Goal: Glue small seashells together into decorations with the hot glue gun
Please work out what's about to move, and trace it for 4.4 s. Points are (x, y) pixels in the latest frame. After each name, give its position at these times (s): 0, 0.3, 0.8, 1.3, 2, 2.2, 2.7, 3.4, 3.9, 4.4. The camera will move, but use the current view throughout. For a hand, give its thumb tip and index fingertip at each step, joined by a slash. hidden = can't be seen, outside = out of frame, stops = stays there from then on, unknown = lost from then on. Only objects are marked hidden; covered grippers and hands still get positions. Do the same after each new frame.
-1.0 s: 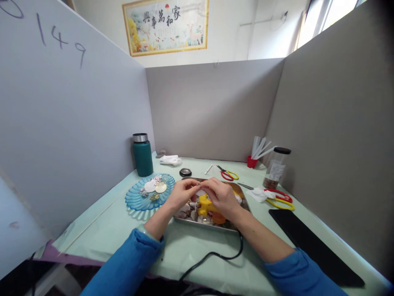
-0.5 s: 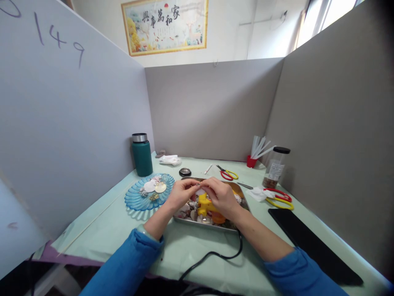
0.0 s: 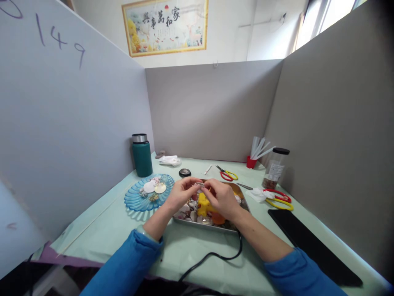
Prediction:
right hand: (203, 189)/(204, 191) (204, 189)/(205, 190) (203, 190)/(205, 191) (204, 188)/(209, 196) (199, 195)/(203, 191) (198, 195)/(203, 188) (201, 193)/(202, 184) (203, 189)/(204, 187) stops

